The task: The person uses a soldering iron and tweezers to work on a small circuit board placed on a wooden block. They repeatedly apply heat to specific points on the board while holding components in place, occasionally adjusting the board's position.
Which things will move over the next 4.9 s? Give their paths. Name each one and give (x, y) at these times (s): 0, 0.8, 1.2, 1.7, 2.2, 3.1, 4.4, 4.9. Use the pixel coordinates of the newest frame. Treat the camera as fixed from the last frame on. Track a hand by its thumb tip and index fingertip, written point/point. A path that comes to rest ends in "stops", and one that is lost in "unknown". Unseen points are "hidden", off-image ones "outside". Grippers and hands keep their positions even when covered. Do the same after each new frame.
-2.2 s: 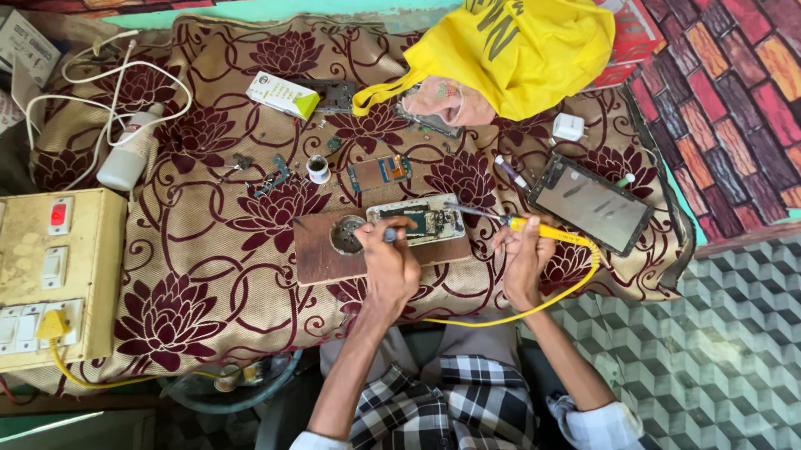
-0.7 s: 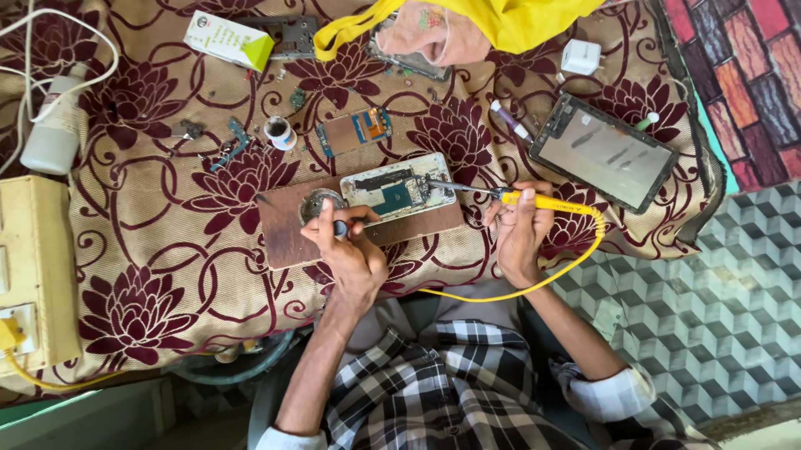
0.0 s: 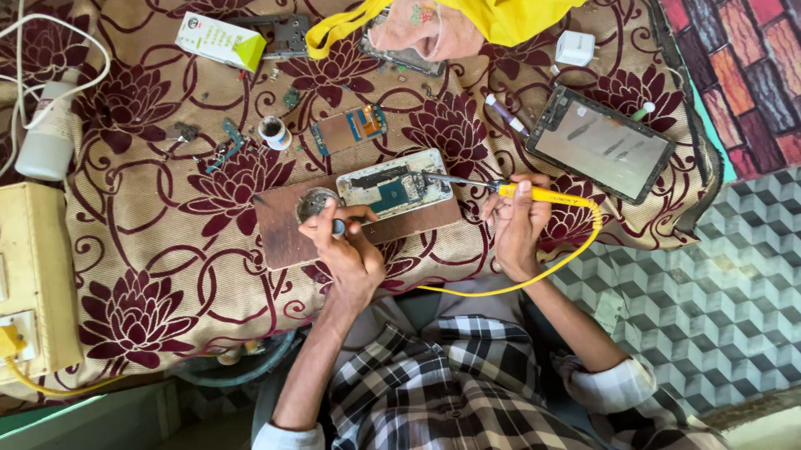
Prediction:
yellow soldering iron: (508, 190) (504, 192) (501, 196) (501, 199) (493, 190) (493, 189) (484, 190) (483, 186)
small blue-grey handled tool: (339, 226) (339, 225) (363, 229) (365, 230) (367, 231) (381, 237) (388, 238) (393, 239)
left hand: (349, 224)/(331, 197) (346, 224)/(331, 196) (360, 238)/(366, 203) (364, 233)/(367, 204) (365, 232)/(370, 204) (375, 242)/(384, 210) (375, 240)/(390, 214) (374, 242)/(393, 217)
right hand: (528, 185)/(515, 183) (524, 186)/(511, 186) (517, 190)/(505, 188) (511, 190)/(506, 193) (504, 187)/(496, 180) (504, 183)/(494, 182) (492, 182)/(485, 189) (490, 176)/(481, 189)

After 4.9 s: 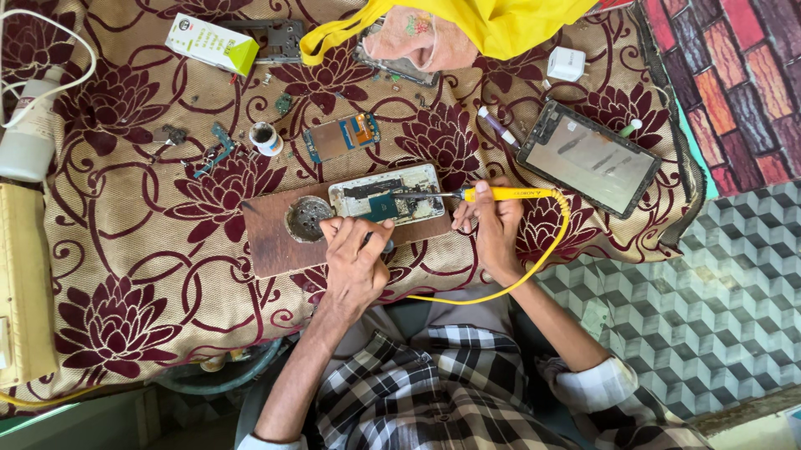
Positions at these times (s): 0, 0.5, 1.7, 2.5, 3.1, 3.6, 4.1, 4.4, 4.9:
small blue-grey handled tool: (387, 246) (384, 242) (369, 237) (398, 257) (410, 262) (408, 257) (413, 256) (414, 256) (387, 254)
left hand: (367, 249)/(387, 225) (369, 248)/(384, 222) (375, 233)/(374, 217) (399, 254)/(408, 239) (402, 257)/(407, 249) (398, 250)/(409, 241) (403, 252)/(412, 243) (400, 247)/(412, 239) (383, 248)/(402, 238)
right hand: (482, 185)/(473, 197) (501, 183)/(491, 193) (491, 189)/(485, 200) (488, 190)/(481, 194) (487, 185)/(478, 195) (496, 187)/(488, 195) (489, 189)/(484, 199) (496, 191)/(489, 201) (498, 194)/(490, 196)

